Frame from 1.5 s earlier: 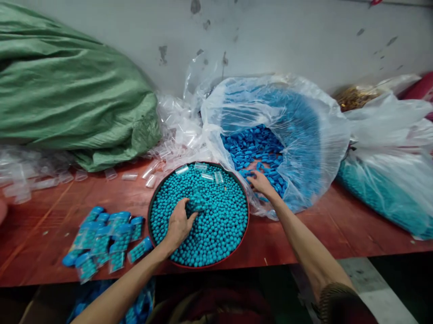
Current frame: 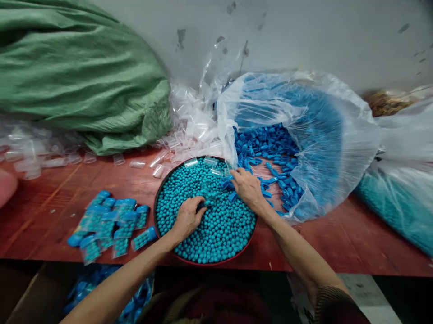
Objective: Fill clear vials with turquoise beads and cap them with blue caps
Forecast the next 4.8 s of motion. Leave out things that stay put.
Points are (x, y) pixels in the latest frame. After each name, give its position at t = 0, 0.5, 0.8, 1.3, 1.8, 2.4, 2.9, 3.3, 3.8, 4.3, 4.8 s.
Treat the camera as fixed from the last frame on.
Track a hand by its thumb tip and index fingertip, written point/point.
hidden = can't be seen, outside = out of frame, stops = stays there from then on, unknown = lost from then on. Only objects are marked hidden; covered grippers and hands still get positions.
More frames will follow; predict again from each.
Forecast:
clear plastic bag of blue caps: (296, 144) (296, 141) (296, 139) (294, 141) (296, 140) (284, 148) stops
clear vial of turquoise beads: (203, 203) (203, 205) (203, 205) (203, 205) (202, 206) (202, 203) (199, 204) (201, 206) (201, 212) (203, 213) (203, 218)
blue cap: hidden hidden hidden hidden hidden hidden (220, 192) (216, 203) (215, 213) (206, 207) (206, 213)
left hand: (204, 208)/(205, 203) (204, 209)/(206, 204) (204, 209)/(206, 204) (205, 208)/(206, 204) (204, 208)/(206, 203) (206, 208)/(207, 203) (202, 206)/(202, 202) (203, 208)/(201, 206) (203, 211)/(204, 205) (206, 215)/(207, 200) (208, 219)/(210, 205)
right hand: (231, 180)/(229, 174) (243, 168)/(239, 167) (243, 172)/(241, 174) (244, 175)/(244, 178) (249, 170)/(249, 172) (231, 183)/(229, 181) (219, 195)/(218, 188) (218, 208)/(213, 200) (218, 212)/(213, 209) (211, 210)/(208, 209) (212, 218)/(207, 218)

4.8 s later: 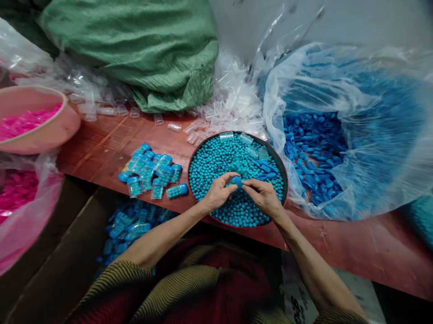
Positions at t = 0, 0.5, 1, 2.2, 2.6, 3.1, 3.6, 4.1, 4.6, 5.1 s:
clear vial of turquoise beads: (233, 185) (235, 187) (240, 191) (147, 163) hidden hidden hidden hidden hidden hidden
blue cap: (237, 182) (239, 184) (242, 183) (149, 154) hidden hidden hidden hidden hidden hidden
clear vial of turquoise beads: hidden hidden hidden hidden (237, 174) (236, 182) (231, 184) stops
blue cap: hidden hidden hidden hidden hidden hidden (262, 171) (237, 175) stops
left hand: (238, 186)/(241, 176) (239, 189)/(240, 177) (243, 189)/(245, 179) (166, 165)/(161, 154) (233, 179)/(235, 169) (239, 186)/(241, 186) (240, 184)/(237, 184) (239, 180)/(239, 174) stops
right hand: (242, 187)/(237, 186) (249, 180)/(246, 168) (228, 199)/(243, 173) (244, 175)/(245, 163) (245, 174)/(244, 167) (241, 186)/(241, 184) (261, 174)/(261, 175) (244, 183)/(236, 174) (246, 180)/(240, 176) (243, 184)/(236, 180)

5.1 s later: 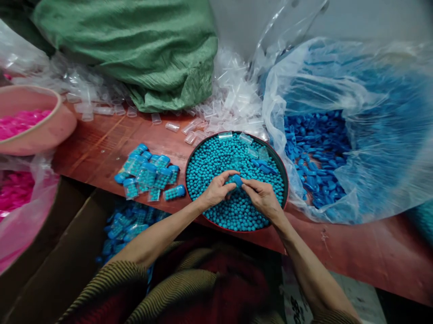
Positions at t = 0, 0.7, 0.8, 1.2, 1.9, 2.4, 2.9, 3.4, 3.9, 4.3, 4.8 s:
clear vial of turquoise beads: (232, 185) (235, 185) (235, 187) (232, 188) (158, 159) (176, 161) stops
blue cap: (236, 180) (237, 177) (237, 179) (233, 180) (165, 159) (182, 158) stops
clear vial of turquoise beads: hidden hidden hidden hidden hidden (232, 166) (238, 169) (235, 178) stops
blue cap: hidden hidden hidden hidden hidden hidden hidden hidden (261, 170) (250, 182) (242, 177)
left hand: (237, 186)/(240, 174) (239, 186)/(240, 168) (239, 186)/(242, 171) (237, 183)/(238, 177) (171, 159)/(170, 149) (236, 170)/(236, 164) (242, 175)/(241, 170) (241, 183)/(241, 179) (238, 184)/(240, 181) (239, 186)/(241, 182) (242, 184)/(244, 173)
right hand: (242, 186)/(235, 182) (229, 194)/(237, 170) (226, 195)/(238, 170) (221, 191)/(235, 172) (264, 169)/(266, 170) (256, 179)/(252, 172) (258, 180)/(252, 174) (261, 175)/(260, 175) (255, 175)/(254, 169) (252, 183)/(245, 180) (248, 178)/(245, 176)

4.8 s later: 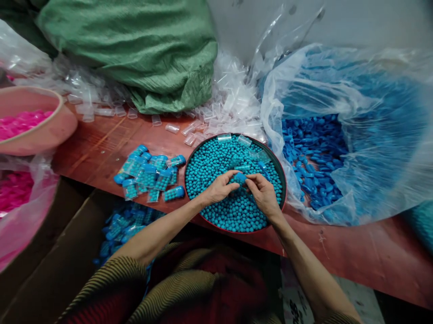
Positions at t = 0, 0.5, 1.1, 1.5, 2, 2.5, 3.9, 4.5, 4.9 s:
clear vial of turquoise beads: (235, 182) (235, 183) (233, 183) (235, 184) (234, 187) (228, 183) (162, 142) stops
blue cap: (240, 178) (240, 179) (236, 180) (238, 181) (235, 177) (227, 173) (155, 140) stops
clear vial of turquoise beads: hidden hidden hidden hidden hidden hidden (236, 168) (238, 176) (239, 178)
blue cap: hidden hidden hidden hidden hidden hidden (259, 173) (243, 171) (243, 174)
left hand: (240, 185)/(243, 174) (243, 185)/(243, 172) (240, 183)/(241, 176) (242, 185)/(242, 175) (240, 181)/(241, 174) (232, 175)/(233, 170) (239, 172)/(241, 169) (241, 181)/(245, 173) (242, 182)/(247, 172)
right hand: (246, 179)/(243, 177) (250, 187)/(239, 178) (246, 188)/(237, 183) (247, 179)/(248, 171) (224, 192)/(237, 170) (221, 190)/(229, 167) (258, 177)/(256, 174) (248, 173)/(241, 170) (247, 173)/(241, 173)

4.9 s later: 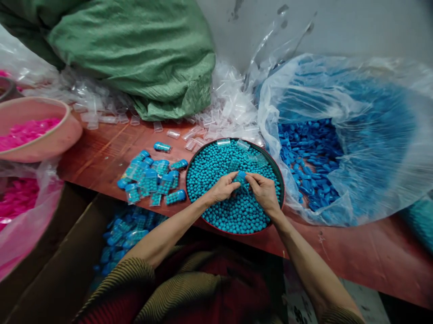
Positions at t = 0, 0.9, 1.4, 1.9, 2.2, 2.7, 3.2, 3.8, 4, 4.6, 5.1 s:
clear vial of turquoise beads: (238, 181) (237, 186) (238, 187) (234, 188) (219, 175) (176, 166) hidden hidden hidden hidden hidden
blue cap: (242, 176) (241, 183) (239, 179) (234, 179) (222, 170) (182, 162) hidden hidden hidden hidden hidden
clear vial of turquoise beads: hidden hidden hidden hidden hidden (235, 162) (237, 169) (234, 167) (234, 171) (229, 180) (234, 184)
blue cap: hidden hidden hidden hidden hidden hidden hidden hidden (303, 175) (253, 175) (239, 179)
blue cap: hidden hidden hidden hidden hidden hidden hidden hidden hidden (265, 169) (257, 179)
left hand: (241, 184)/(245, 174) (243, 187)/(245, 178) (241, 185)/(244, 170) (239, 183)/(239, 178) (223, 175)/(224, 167) (184, 162)/(184, 155) (235, 173)/(236, 165) (237, 177)/(237, 168) (238, 176)/(237, 170) (237, 182)/(236, 178) (243, 187)/(243, 172)
right hand: (246, 176)/(240, 175) (247, 189)/(242, 182) (231, 193)/(240, 170) (223, 193)/(234, 173) (230, 187)/(234, 165) (238, 167)/(236, 159) (241, 173)/(237, 168) (299, 179)/(301, 176) (298, 176)/(298, 176) (251, 171)/(253, 172) (246, 179)/(247, 178)

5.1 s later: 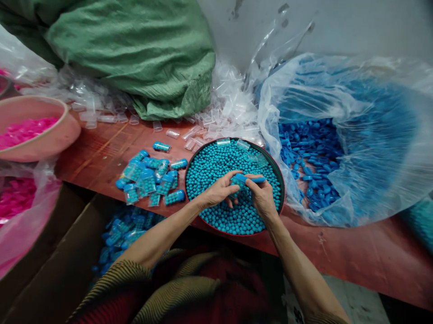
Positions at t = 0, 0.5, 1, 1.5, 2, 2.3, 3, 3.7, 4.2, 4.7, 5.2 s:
clear vial of turquoise beads: (234, 184) (235, 191) (235, 197) (242, 198) (238, 200) (237, 197) (208, 183) hidden hidden hidden hidden
blue cap: (239, 179) (239, 186) (238, 193) (245, 191) (239, 190) (237, 186) (212, 176) hidden hidden hidden hidden
blue cap: (258, 180) (259, 189) (256, 199) hidden hidden hidden hidden hidden hidden hidden hidden
pile of capped bead vials: (149, 179) (149, 179) (149, 179) (149, 179) (149, 179) (149, 179) (149, 179) (147, 177) (140, 180) (138, 179) (131, 179)
left hand: (244, 188)/(243, 173) (243, 192)/(245, 179) (244, 199)/(245, 190) (245, 200)/(250, 181) (244, 195)/(245, 186) (242, 190)/(241, 181) (211, 183)/(211, 170) (186, 172)/(189, 161) (167, 187)/(172, 180) (163, 204)/(165, 197) (168, 175)/(171, 170)
right hand: (246, 179)/(247, 178) (247, 192)/(248, 188) (248, 203)/(245, 195) (238, 204)/(244, 184) (229, 204)/(240, 186) (230, 205)/(241, 181) (228, 204)/(236, 179) (231, 204)/(228, 196) stops

